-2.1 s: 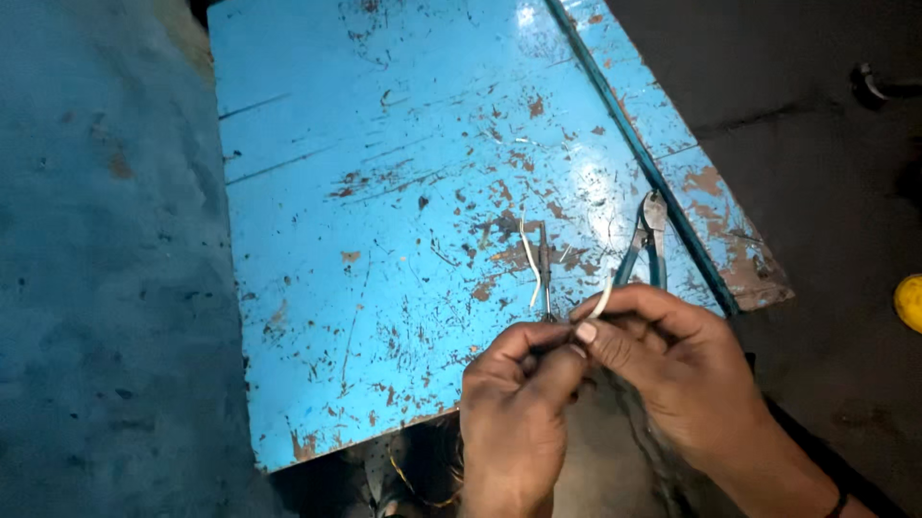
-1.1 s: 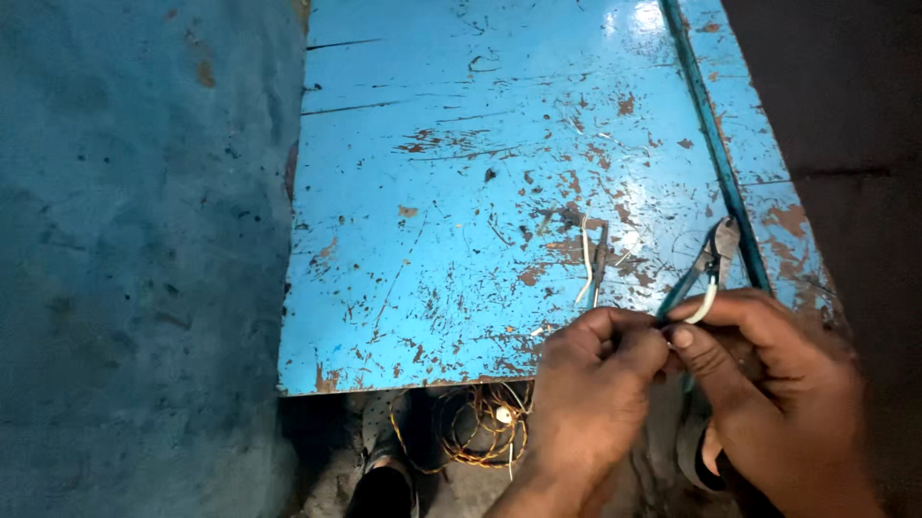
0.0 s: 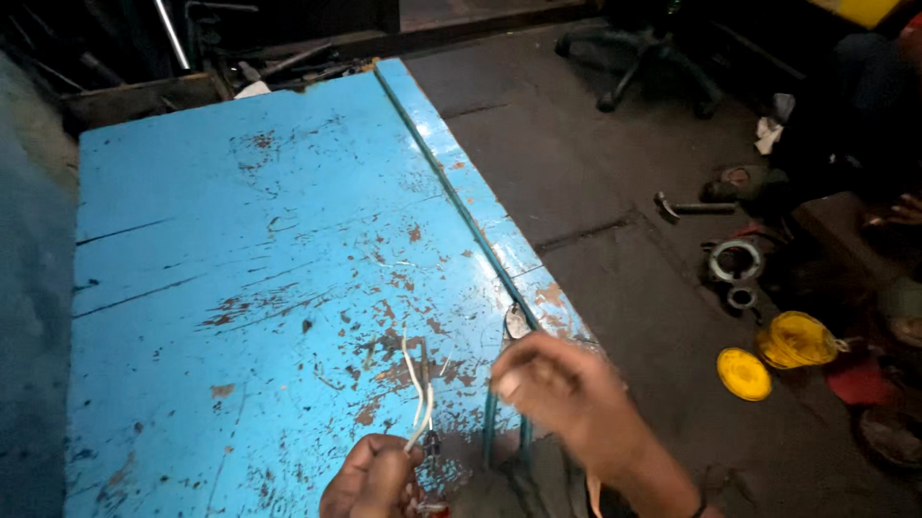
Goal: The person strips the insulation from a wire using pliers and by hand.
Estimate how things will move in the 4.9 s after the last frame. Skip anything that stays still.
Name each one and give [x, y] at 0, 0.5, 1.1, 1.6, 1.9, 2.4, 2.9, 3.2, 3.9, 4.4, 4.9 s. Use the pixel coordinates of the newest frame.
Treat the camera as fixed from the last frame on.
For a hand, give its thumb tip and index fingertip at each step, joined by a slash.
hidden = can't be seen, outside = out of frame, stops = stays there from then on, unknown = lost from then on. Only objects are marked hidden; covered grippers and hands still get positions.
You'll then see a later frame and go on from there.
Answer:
twisted white insulated wire: [416, 435] [415, 409] [432, 404] [432, 403] [441, 409] [442, 398] [428, 381] [424, 383] [421, 375] [417, 389] [401, 412]
left hand: [402, 443]/[411, 458] [407, 428]/[413, 427] [431, 420]/[433, 412] [420, 416]/[442, 404] [433, 422]/[443, 413] [442, 414]/[463, 414] [436, 400]/[442, 387] [424, 397]/[428, 385] [411, 421]/[405, 385] [411, 406]/[417, 419] [392, 409]/[397, 448]
right hand: [514, 379]/[504, 373] [498, 353]/[478, 367] [453, 404]/[436, 381] [453, 393]/[435, 381] [455, 402]/[440, 392] [464, 378]/[460, 369] [446, 387]/[430, 369] [443, 385]/[433, 370] [437, 385]/[431, 375] [423, 391]/[434, 379] [409, 409]/[415, 389]

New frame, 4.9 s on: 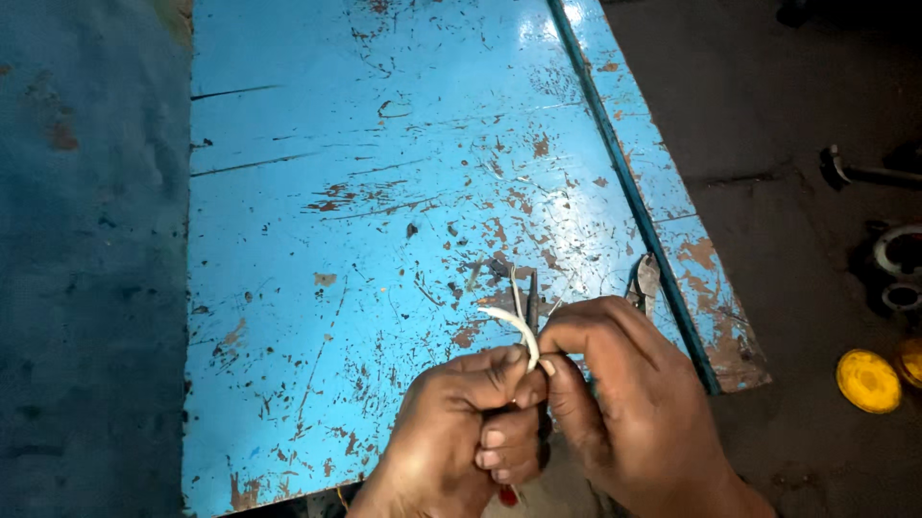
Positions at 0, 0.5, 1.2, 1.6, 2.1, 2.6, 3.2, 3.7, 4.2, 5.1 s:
twisted white insulated wire: [533, 360] [541, 366] [539, 352] [551, 357] [552, 360] [561, 368] [552, 358] [555, 384] [537, 418] [568, 402]
left hand: [518, 351]/[522, 397] [524, 356]/[528, 404] [520, 347]/[536, 362] [534, 361]/[544, 367] [536, 360]/[545, 370] [546, 369]/[546, 376] [533, 355]/[538, 361] [544, 370]/[535, 381] [530, 382]/[529, 397] [559, 391]/[549, 404]
right hand: [548, 361]/[559, 341] [575, 347]/[566, 319] [567, 357]/[556, 333] [573, 363]/[565, 337] [566, 364]/[562, 338] [573, 365]/[570, 358] [571, 378]/[569, 348] [564, 401]/[573, 387] [541, 419]/[560, 400] [576, 423]/[587, 392]

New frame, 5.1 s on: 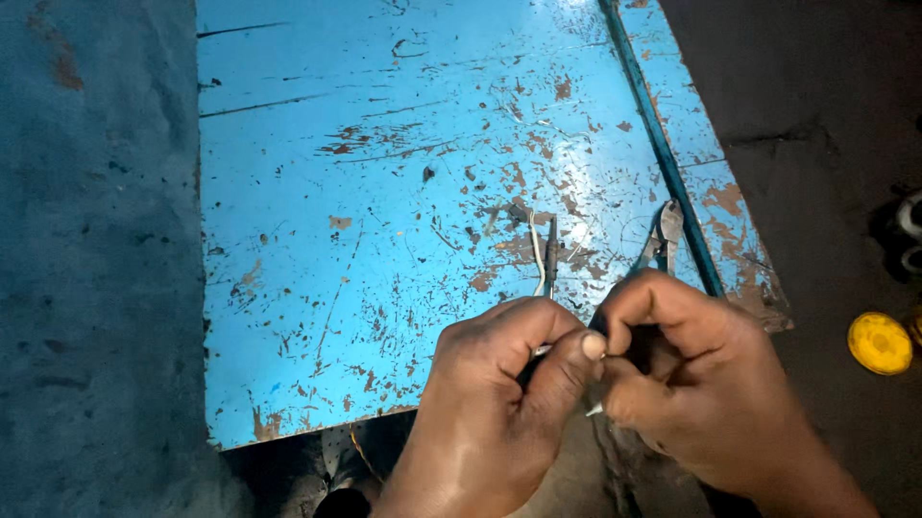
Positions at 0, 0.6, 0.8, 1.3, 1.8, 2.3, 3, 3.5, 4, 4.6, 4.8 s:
twisted white insulated wire: [598, 360] [598, 351] [598, 352] [596, 359] [561, 377] [569, 377] [582, 376] [584, 331] [587, 336] [609, 325] [612, 338]
left hand: [594, 347]/[582, 360] [588, 347]/[582, 356] [591, 346]/[584, 356] [592, 337]/[583, 368] [539, 335]/[525, 355] [492, 334]/[496, 359] [578, 338]/[576, 376] [599, 349]/[597, 341] [593, 356]/[592, 339] [593, 334]/[602, 333] [599, 343]/[608, 334]
right hand: [601, 383]/[615, 352] [593, 375]/[612, 355] [592, 379]/[612, 360] [594, 379]/[614, 366] [583, 368]/[597, 359] [568, 391]/[590, 379] [598, 397]/[621, 378] [609, 354]/[651, 334] [617, 350]/[651, 329] [631, 332]/[634, 311] [645, 339]/[626, 312]

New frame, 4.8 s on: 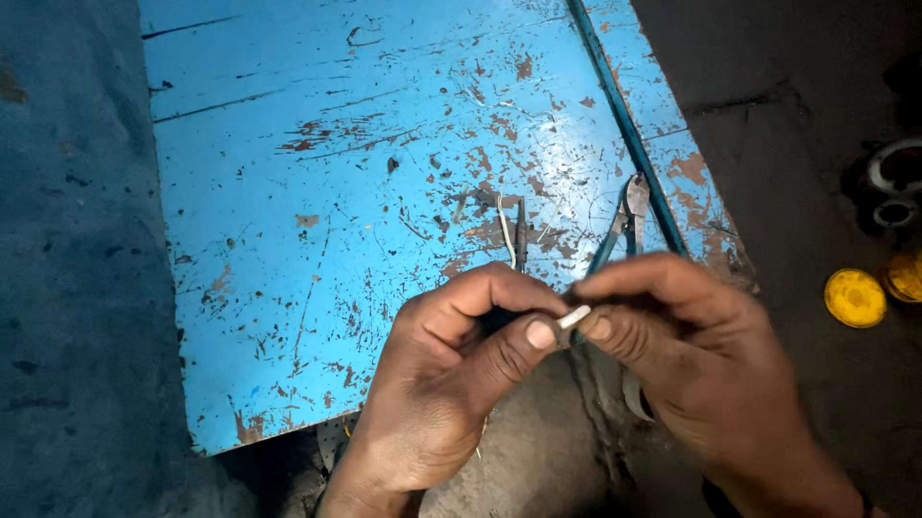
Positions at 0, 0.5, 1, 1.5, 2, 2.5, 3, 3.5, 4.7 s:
twisted white insulated wire: [568, 321] [575, 337] [564, 329] [578, 347] [579, 343] [580, 361] [573, 342] [573, 337] [546, 335]
left hand: [552, 328]/[562, 318] [561, 337]/[573, 329] [545, 315]/[567, 338] [560, 338]/[561, 349] [568, 336]/[558, 335] [570, 335]/[562, 337] [554, 324]/[559, 332] [558, 326]/[556, 329] [554, 347]/[554, 332]
right hand: [601, 319]/[583, 293] [603, 321]/[574, 311] [616, 332]/[597, 330] [633, 366]/[617, 328] [608, 364]/[598, 339] [604, 351]/[606, 337] [617, 346]/[607, 334] [596, 355]/[597, 330] [597, 338]/[582, 303]

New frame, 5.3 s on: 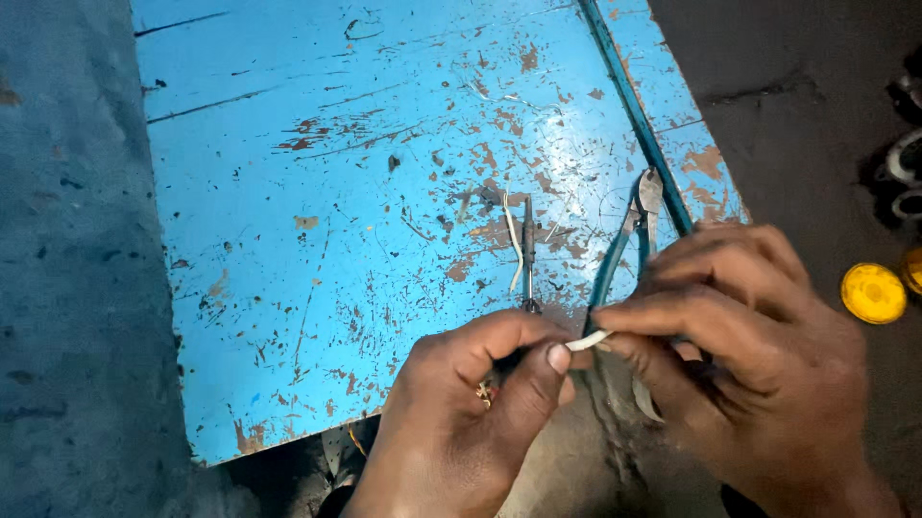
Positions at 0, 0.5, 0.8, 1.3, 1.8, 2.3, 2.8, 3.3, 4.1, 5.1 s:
twisted white insulated wire: [575, 345] [555, 333] [554, 331] [561, 347] [564, 343] [568, 350] [569, 359] [579, 378] [580, 357] [567, 356]
left hand: [562, 356]/[578, 359] [555, 351]/[557, 340] [557, 344]/[553, 340] [566, 371]/[560, 350] [570, 360]/[561, 346] [576, 359]/[567, 349] [572, 373]/[559, 356] [590, 401]/[570, 367] [586, 368]/[576, 359] [578, 369]/[567, 357]
right hand: [604, 336]/[614, 308] [590, 351]/[609, 321] [594, 356]/[601, 341] [601, 368]/[608, 357] [583, 350]/[591, 323] [597, 345]/[594, 329] [626, 357]/[602, 344] [639, 367]/[615, 362] [598, 362]/[604, 335] [588, 357]/[594, 340]

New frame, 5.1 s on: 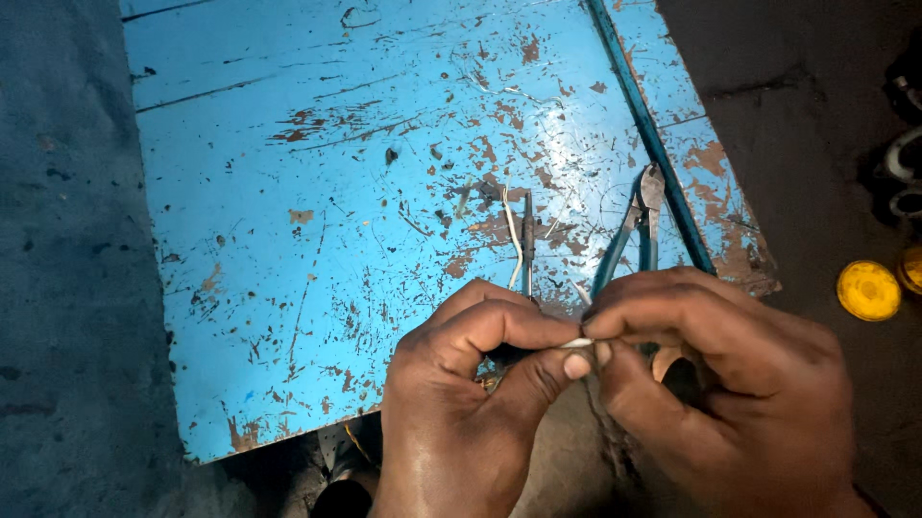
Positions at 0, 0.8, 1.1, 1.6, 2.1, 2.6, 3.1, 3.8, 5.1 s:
twisted white insulated wire: [576, 344] [564, 319] [559, 325] [545, 314] [389, 262] [386, 258] [448, 274] [527, 288] [580, 285]
left hand: [588, 356]/[577, 344] [571, 331]/[561, 318] [559, 331]/[552, 317] [543, 322]/[539, 310] [383, 263]/[394, 265] [373, 253]/[391, 257] [426, 241]/[447, 241] [486, 256]/[492, 249] [569, 296]/[576, 312]
right hand: [597, 345]/[604, 328] [584, 329]/[588, 303] [584, 329]/[581, 303] [564, 314]/[556, 299] [693, 206]/[675, 215] [638, 235]/[620, 245] [506, 344]/[499, 337] [529, 325]/[508, 326] [609, 272]/[591, 267]

